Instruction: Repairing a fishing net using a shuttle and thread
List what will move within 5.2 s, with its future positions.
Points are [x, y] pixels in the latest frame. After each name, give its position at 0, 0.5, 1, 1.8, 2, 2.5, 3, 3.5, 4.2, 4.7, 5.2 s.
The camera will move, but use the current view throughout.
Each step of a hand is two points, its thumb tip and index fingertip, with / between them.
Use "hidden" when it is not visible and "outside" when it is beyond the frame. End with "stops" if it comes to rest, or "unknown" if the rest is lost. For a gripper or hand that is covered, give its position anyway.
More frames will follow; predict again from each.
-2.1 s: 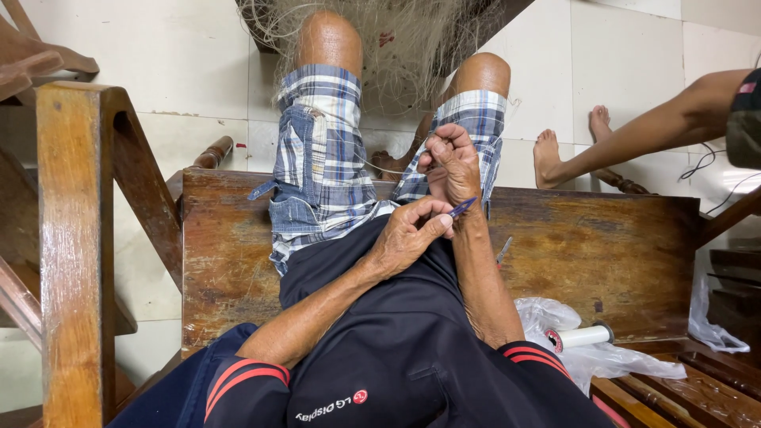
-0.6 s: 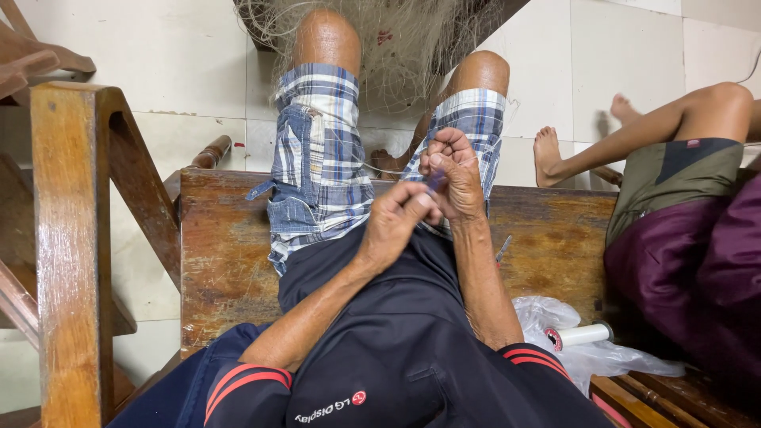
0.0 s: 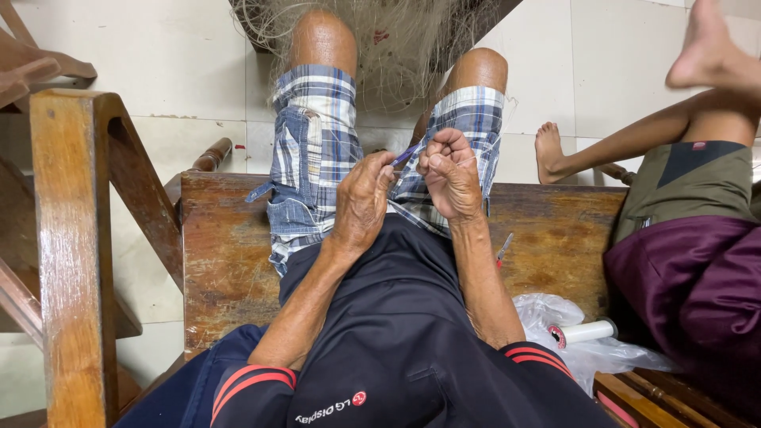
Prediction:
blue netting shuttle: [401, 158] [405, 152] [408, 159] [400, 159] [402, 160] [401, 158] [406, 159] [412, 159] [420, 154] [427, 147] [416, 132]
left hand: [392, 166]/[397, 155] [391, 156]/[400, 153] [396, 162]/[407, 158] [385, 163]/[394, 158] [388, 162]/[397, 159] [388, 161]/[396, 159] [392, 158]/[403, 157] [401, 162]/[404, 152] [398, 164]/[415, 147] [427, 160]/[428, 136] [414, 137]/[425, 122]
right hand: [429, 157]/[439, 135] [430, 157]/[439, 135] [427, 156]/[434, 135] [426, 157]/[433, 137] [426, 158]/[432, 137] [425, 160]/[432, 138] [430, 157]/[434, 136] [424, 158]/[429, 137] stops

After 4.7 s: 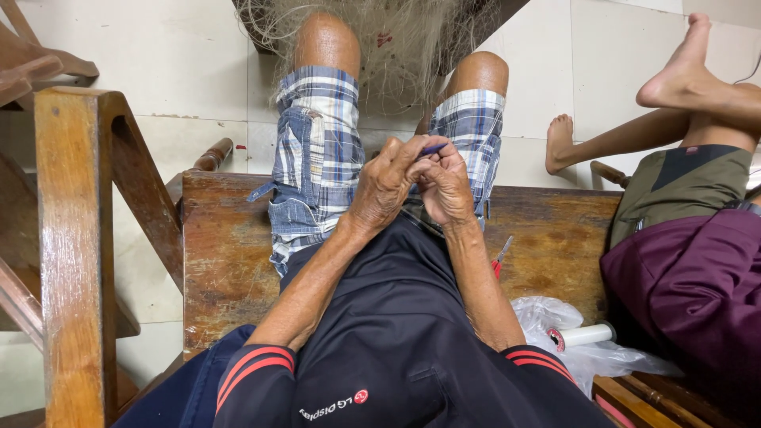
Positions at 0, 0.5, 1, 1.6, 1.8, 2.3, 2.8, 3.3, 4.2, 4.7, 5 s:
blue netting shuttle: [429, 150] [419, 135] [438, 110] [335, 67] [330, 82] [321, 96] [419, 69] [423, 67] [430, 81] [443, 152] [457, 156]
left hand: [429, 163]/[431, 139] [417, 140]/[428, 125] [427, 108]/[445, 99] [330, 61]/[328, 47] [322, 79]/[319, 67] [310, 99]/[327, 90] [440, 91]/[439, 99] [439, 103]/[432, 110] [438, 120]/[435, 122] [440, 138]/[436, 143] [457, 144]/[459, 142]
right hand: [417, 164]/[426, 144] [417, 160]/[427, 144] [421, 162]/[430, 143] [429, 154]/[442, 139] [432, 151]/[445, 136] [434, 150]/[449, 135] [441, 155]/[458, 141] [445, 156]/[460, 143] [441, 157]/[456, 144] stops

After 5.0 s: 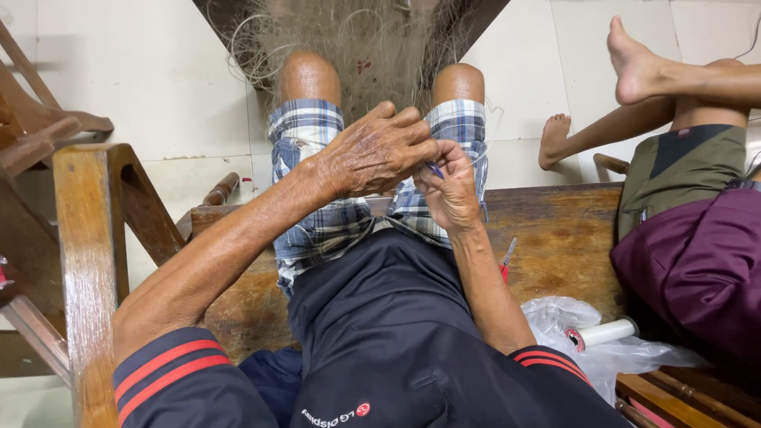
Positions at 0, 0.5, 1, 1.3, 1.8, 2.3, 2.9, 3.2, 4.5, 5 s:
blue netting shuttle: [432, 168] [434, 172] [443, 214] [349, 155] [362, 127] [363, 168] [372, 174] [373, 173] [356, 182] [364, 195]
left hand: [430, 157]/[432, 155] [432, 163]/[429, 160] [444, 209]/[451, 204] [361, 160]/[367, 148] [361, 132]/[371, 141] [365, 167]/[368, 185] [383, 179]/[378, 183] [385, 177]/[380, 184] [368, 182]/[368, 191] [375, 197]/[376, 205]
right hand: [419, 168]/[433, 153] [413, 170]/[423, 153] [402, 177]/[415, 155] [403, 174]/[415, 155] [409, 180]/[421, 159] [401, 181]/[414, 161] [407, 183]/[416, 160] [408, 184]/[417, 163] [404, 184]/[411, 165] [405, 183]/[410, 168]

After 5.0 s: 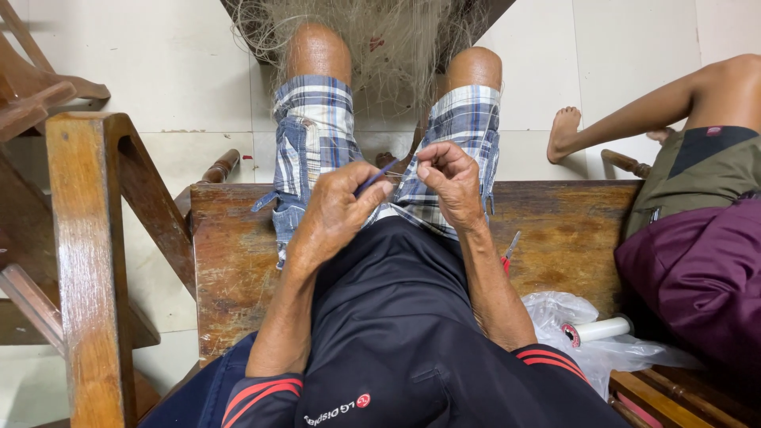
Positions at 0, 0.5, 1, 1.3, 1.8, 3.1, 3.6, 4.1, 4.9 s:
blue netting shuttle: [375, 178] [387, 192] [377, 175] [374, 173] [370, 161] hidden hidden [446, 125] [407, 182]
left hand: [386, 181]/[387, 189] [397, 198]/[398, 199] [381, 183]/[382, 191] [377, 180]/[379, 191] [376, 167]/[379, 175] [439, 112]/[434, 119] [435, 124]/[431, 131] [422, 118]/[429, 124] [404, 189]/[408, 181]
right hand: [416, 168]/[421, 152] [422, 162]/[422, 160] [424, 162]/[423, 168] [423, 160]/[424, 168] [427, 157]/[428, 166] [454, 153]/[452, 161] [454, 151]/[452, 158] [460, 150]/[457, 158] [478, 139]/[474, 146]

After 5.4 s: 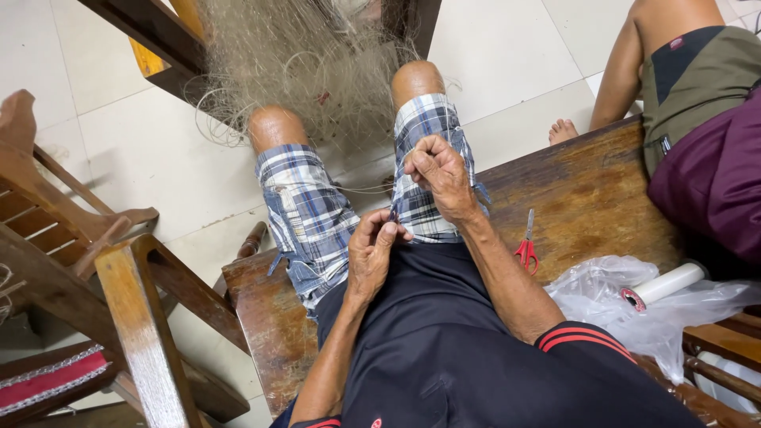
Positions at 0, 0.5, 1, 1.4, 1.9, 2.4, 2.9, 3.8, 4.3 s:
blue netting shuttle: [391, 224] [366, 168] [377, 150] [383, 163] [401, 167] [406, 175] [416, 212] [439, 294] [436, 295]
left hand: [392, 224]/[397, 215] [365, 173]/[364, 158] [367, 139]/[369, 145] [376, 145]/[373, 152] [393, 161]/[392, 157] [399, 166]/[400, 165] [454, 246]/[455, 240] [434, 294]/[442, 284] [437, 297]/[437, 288]
right hand: [415, 150]/[415, 157] [410, 154]/[409, 166] [405, 163]/[403, 176] [403, 162]/[402, 176] [399, 159]/[397, 165] [386, 163]/[387, 165] [385, 172]/[388, 177] stops

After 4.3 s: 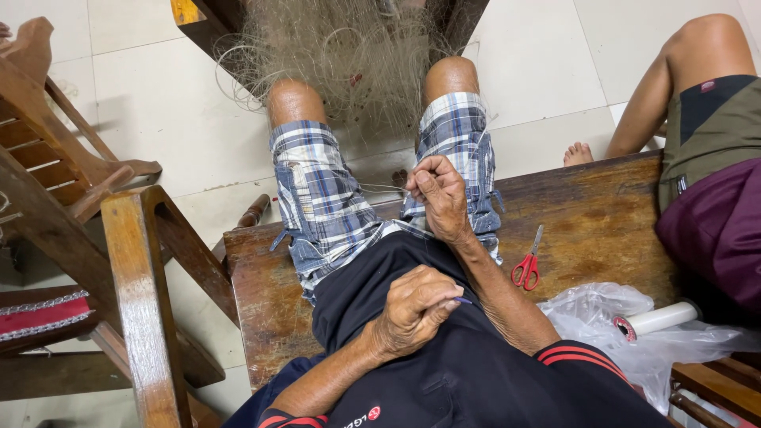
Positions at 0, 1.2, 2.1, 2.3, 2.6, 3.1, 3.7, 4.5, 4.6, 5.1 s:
blue netting shuttle: [457, 298] [445, 284] [433, 276] [429, 274] [431, 269] [431, 271] [423, 260] [403, 167] [407, 164] [380, 174]
left hand: [457, 301]/[458, 291] [440, 289]/[446, 279] [430, 282]/[435, 271] [428, 279]/[433, 269] [430, 276]/[434, 266] [432, 273]/[438, 268] [425, 265]/[429, 260] [401, 172]/[405, 173] [405, 171]/[409, 173] [378, 178]/[387, 176]
right hand: [418, 172]/[418, 171] [423, 163]/[428, 172] [423, 162]/[430, 172] [420, 162]/[427, 172] [419, 162]/[426, 170] [437, 159]/[431, 161] [448, 150]/[444, 150] stops

